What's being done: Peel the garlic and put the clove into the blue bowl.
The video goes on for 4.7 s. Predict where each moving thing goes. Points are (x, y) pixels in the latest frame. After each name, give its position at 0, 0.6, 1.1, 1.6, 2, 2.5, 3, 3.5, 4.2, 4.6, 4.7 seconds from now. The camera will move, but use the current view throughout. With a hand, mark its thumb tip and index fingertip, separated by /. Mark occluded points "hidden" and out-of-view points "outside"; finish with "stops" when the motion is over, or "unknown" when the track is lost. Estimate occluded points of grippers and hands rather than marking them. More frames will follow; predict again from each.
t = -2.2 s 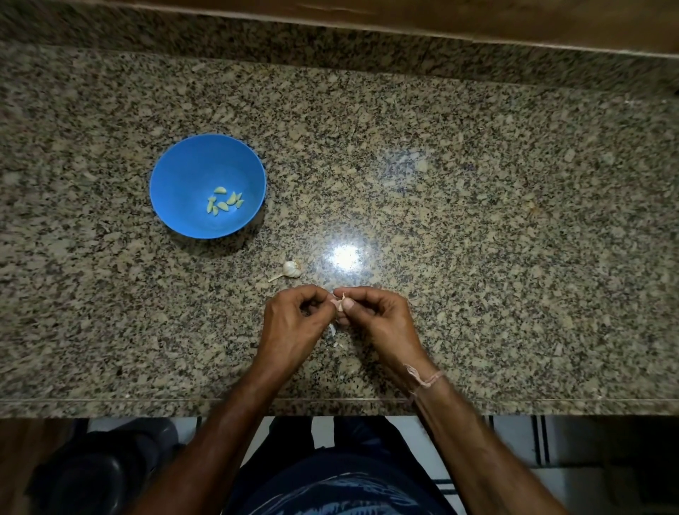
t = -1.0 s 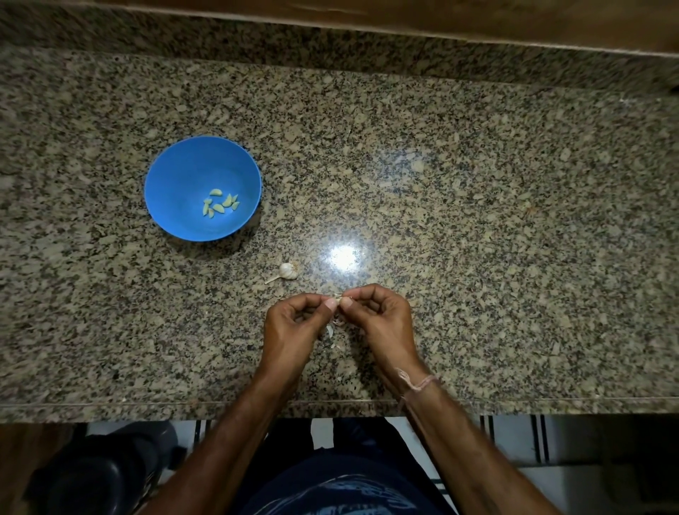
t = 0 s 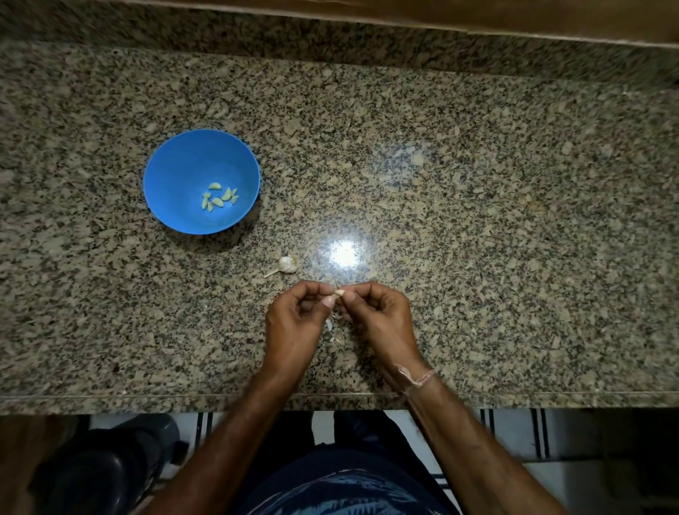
garlic clove: (338, 293) (340, 297) (341, 303) (341, 304) (340, 300) (335, 299) (259, 290) (249, 292) stops
bits of garlic skin: (329, 325) (329, 325) (329, 325) (329, 325) (329, 325) (329, 325) (329, 325) (320, 321) (306, 315) (302, 319) (300, 322)
left hand: (328, 298)/(331, 294) (338, 301)/(334, 296) (332, 304)/(335, 303) (322, 290)/(320, 296) (332, 299)/(337, 282) (327, 294)/(329, 283) (257, 294)/(254, 286) (341, 326)/(331, 289) (304, 311)/(306, 311) (301, 316)/(299, 317) (299, 318)/(298, 321)
right hand: (345, 296)/(343, 296) (346, 294)/(345, 302) (348, 299)/(349, 310) (347, 311)/(347, 307) (347, 306)/(348, 300) (344, 296)/(344, 301) (341, 314)/(351, 282) (365, 324)/(371, 289) (342, 303)/(333, 286) (335, 304)/(350, 251) (322, 325)/(334, 268)

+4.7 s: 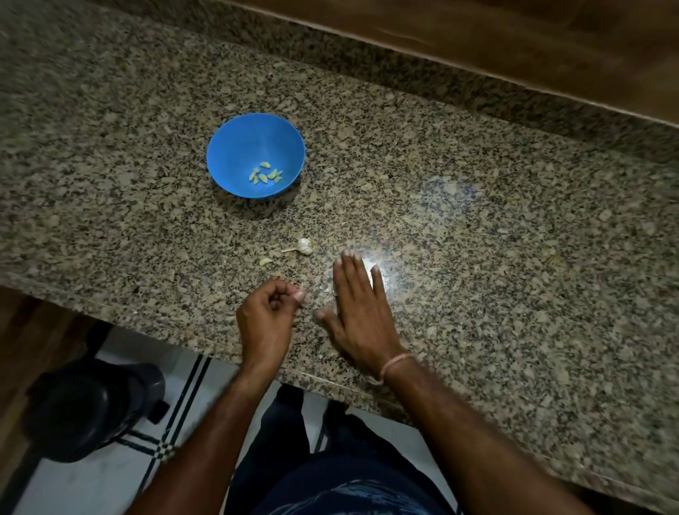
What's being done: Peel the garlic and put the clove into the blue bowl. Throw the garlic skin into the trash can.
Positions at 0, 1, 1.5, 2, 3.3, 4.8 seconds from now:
bits of garlic skin: (299, 295) (296, 300) (294, 308) (199, 344) outside hidden
left hand: (300, 292)/(298, 294) (296, 298)/(292, 300) (297, 308)/(292, 310) (199, 342)/(197, 350) outside outside/(6, 411)
right hand: (318, 305)/(344, 260) (321, 300)/(320, 288) (328, 307)/(326, 308) (225, 338)/(219, 346) (17, 459)/(1, 462) (18, 428)/(32, 421)

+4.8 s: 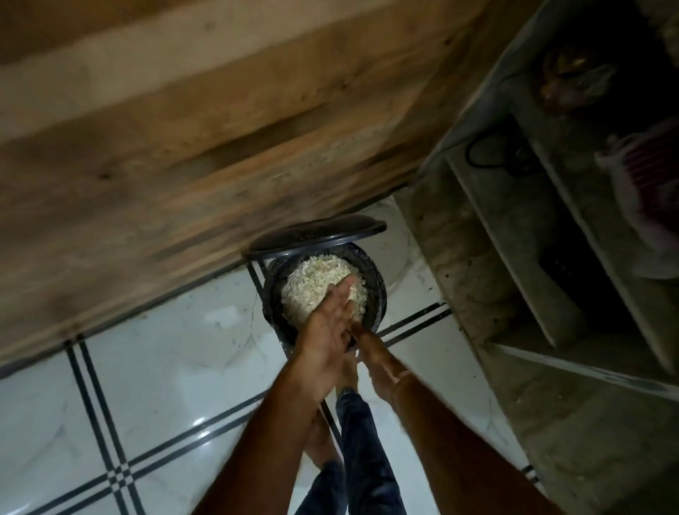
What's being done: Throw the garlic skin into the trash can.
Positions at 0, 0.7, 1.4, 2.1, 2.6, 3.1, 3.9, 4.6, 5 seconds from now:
left hand: (339, 287)/(357, 285) outside outside outside outside unknown
right hand: (351, 316)/(346, 308) outside outside outside outside unknown

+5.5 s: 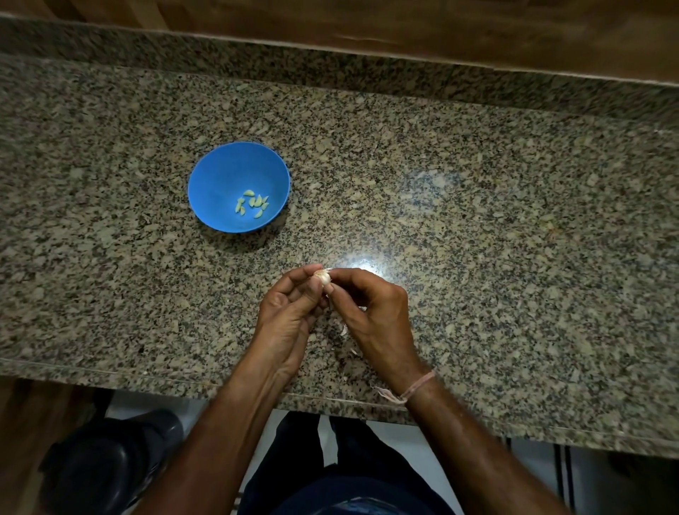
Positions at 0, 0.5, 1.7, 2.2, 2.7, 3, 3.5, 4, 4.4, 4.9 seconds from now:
left hand: (322, 282)/(322, 267) (326, 281)/(324, 268) (321, 277)/(318, 264) (319, 326)/(307, 312) (319, 329)/(312, 318) (334, 330)/(336, 328) (339, 325)/(342, 322) (335, 325)/(338, 330) (340, 316)/(342, 305) (344, 317)/(341, 316)
right hand: (329, 284)/(330, 273) (333, 284)/(335, 275) (350, 275)/(342, 282) (361, 327)/(350, 331) (359, 329)/(347, 330) (342, 333)/(341, 330) (348, 322)/(346, 320) (355, 318)/(354, 313) stops

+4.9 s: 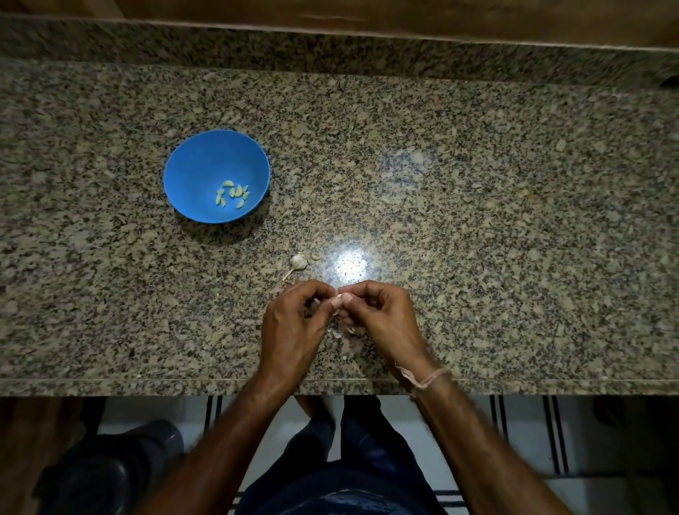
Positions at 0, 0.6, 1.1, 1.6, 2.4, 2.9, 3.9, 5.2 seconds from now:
garlic clove: (339, 298) (332, 299) (329, 296) (327, 298) (328, 302) (329, 296) (326, 298) (333, 296)
left hand: (338, 295)/(335, 295) (332, 298)/(337, 313) (326, 293)/(333, 306) (319, 291)/(317, 306) (323, 295)/(331, 313) (322, 292)/(323, 306) (321, 293)/(321, 306) (330, 299)/(329, 294)
right hand: (345, 298)/(342, 293) (338, 292)/(345, 307) (335, 287)/(338, 300) (329, 293)/(332, 301) (335, 297)/(341, 313) (336, 293)/(339, 308) (332, 296)/(330, 306) (340, 296)/(341, 297)

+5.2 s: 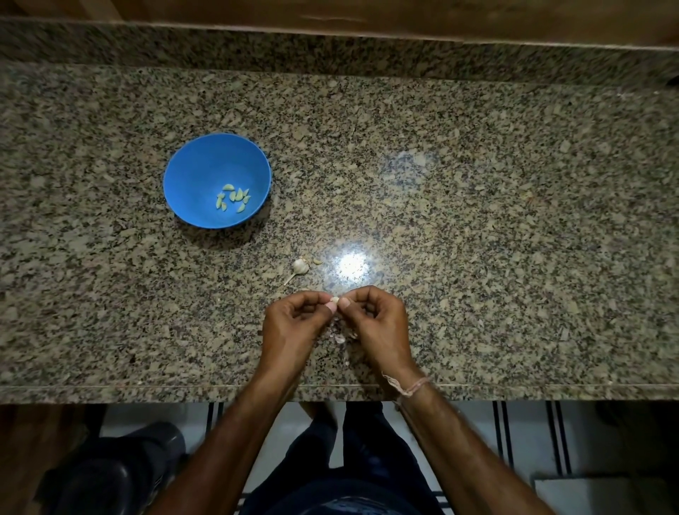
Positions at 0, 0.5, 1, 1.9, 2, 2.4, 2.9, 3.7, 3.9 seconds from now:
garlic clove: (335, 302) (336, 307) (337, 303) (333, 297) (332, 302) (320, 303) (303, 304) (277, 305) (277, 305)
bits of garlic skin: (341, 338) (341, 338) (341, 338) (341, 338) (341, 338) (341, 338) (341, 338) (301, 332) (305, 329)
left hand: (332, 305)/(331, 299) (329, 302)/(331, 311) (329, 294)/(331, 310) (325, 301)/(332, 303) (326, 299)/(336, 305) (311, 299)/(313, 297) (324, 311)/(323, 283) (303, 330)/(303, 331) (308, 326)/(306, 329)
right hand: (342, 301)/(343, 302) (344, 301)/(345, 306) (342, 298)/(343, 306) (344, 299)/(338, 284) (341, 299)/(337, 295) (349, 301)/(346, 296) (361, 328)/(370, 294) (335, 334)/(330, 301) (324, 334)/(322, 318)

